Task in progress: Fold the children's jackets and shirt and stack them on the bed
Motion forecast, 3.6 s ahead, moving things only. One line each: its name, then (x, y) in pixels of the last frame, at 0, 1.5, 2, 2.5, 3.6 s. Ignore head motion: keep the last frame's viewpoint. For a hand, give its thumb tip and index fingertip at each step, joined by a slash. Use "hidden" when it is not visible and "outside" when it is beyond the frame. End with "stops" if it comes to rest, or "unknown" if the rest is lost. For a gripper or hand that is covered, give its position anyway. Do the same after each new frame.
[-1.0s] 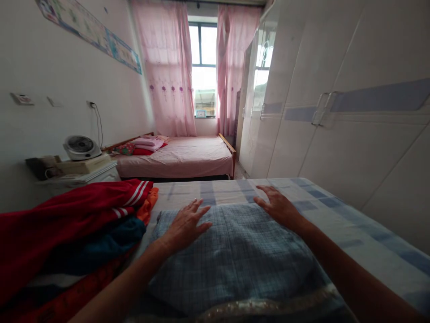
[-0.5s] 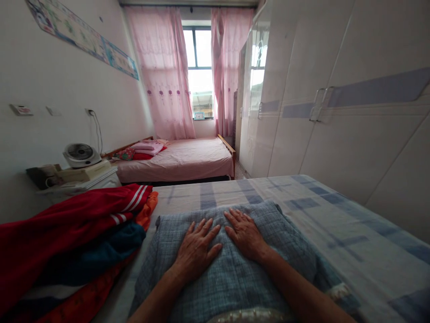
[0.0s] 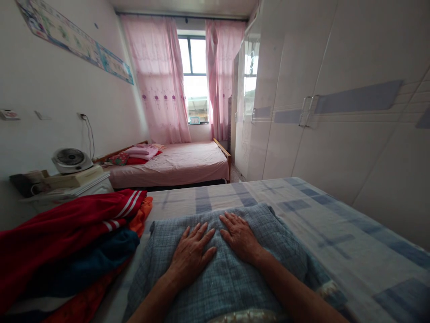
light blue checked garment with lace trim: (225, 266) (219, 271) (264, 255) (264, 239) (265, 251)
left hand: (214, 248)/(216, 230) (156, 256)/(160, 241) (250, 214)/(251, 201) (309, 278)/(314, 281) (230, 252)/(233, 234)
right hand: (222, 230)/(220, 217) (216, 220)/(220, 205) unknown

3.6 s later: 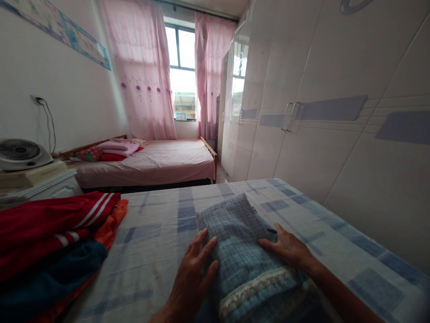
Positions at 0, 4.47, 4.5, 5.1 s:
light blue checked garment with lace trim: (247, 256) (275, 205) stops
red track jacket with navy sleeves: (47, 229) (47, 229) (47, 229) outside
left hand: (212, 260)/(216, 240) (96, 295)/(113, 265) (73, 292)/(92, 259) outside/(2, 221)

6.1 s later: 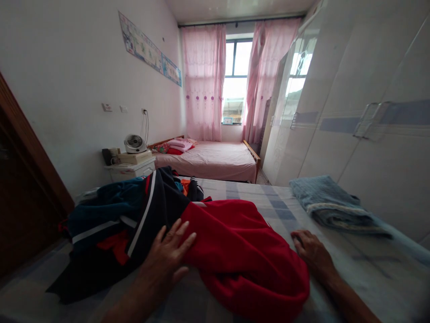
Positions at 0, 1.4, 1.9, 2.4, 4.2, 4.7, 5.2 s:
red track jacket with navy sleeves: (232, 247) (278, 256) (291, 272) (279, 261) (262, 217) (315, 215) (274, 235)
left hand: (184, 259)/(198, 234) (207, 235)/(215, 228) (221, 211)/(225, 210) (228, 213)/(227, 209) (219, 217)/(216, 197) (253, 210)/(258, 203) unknown
right hand: (296, 239)/(290, 237) (373, 236)/(349, 217) unknown

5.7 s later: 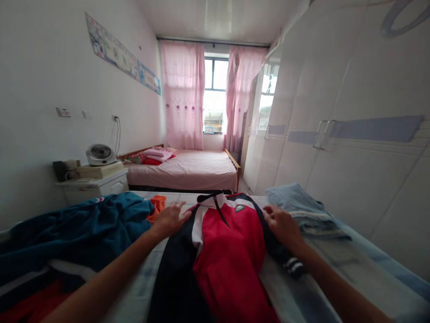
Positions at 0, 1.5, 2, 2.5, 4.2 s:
red track jacket with navy sleeves: (225, 256) (218, 250) (229, 255) (229, 266) (220, 279)
left hand: (189, 210)/(185, 201) (169, 281)/(183, 279) (145, 221)/(143, 218) (207, 275)/(207, 276) (170, 252)/(172, 244)
right hand: (266, 210)/(263, 208) (244, 231)/(243, 221) (273, 213)/(275, 206) (276, 247)/(268, 241) (348, 224)/(360, 215)

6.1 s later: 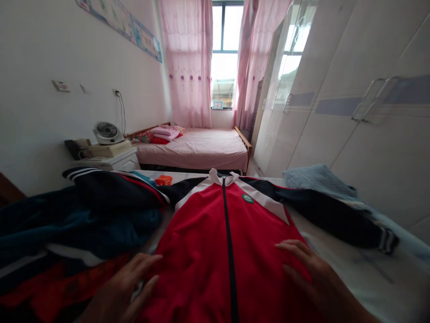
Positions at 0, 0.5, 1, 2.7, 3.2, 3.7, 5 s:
red track jacket with navy sleeves: (228, 247) (230, 261) (231, 279) (235, 282) (229, 254) stops

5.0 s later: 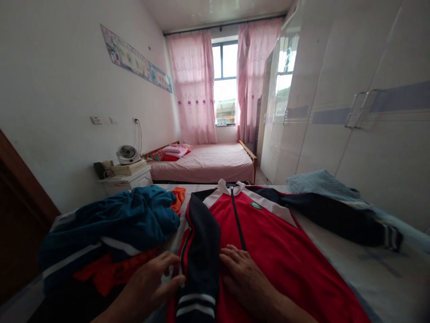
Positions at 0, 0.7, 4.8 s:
left hand: (182, 273)/(184, 265) (179, 271)/(183, 261) (199, 222)/(201, 220)
right hand: (231, 279)/(217, 259) (220, 259)/(205, 254) (260, 268)/(248, 259)

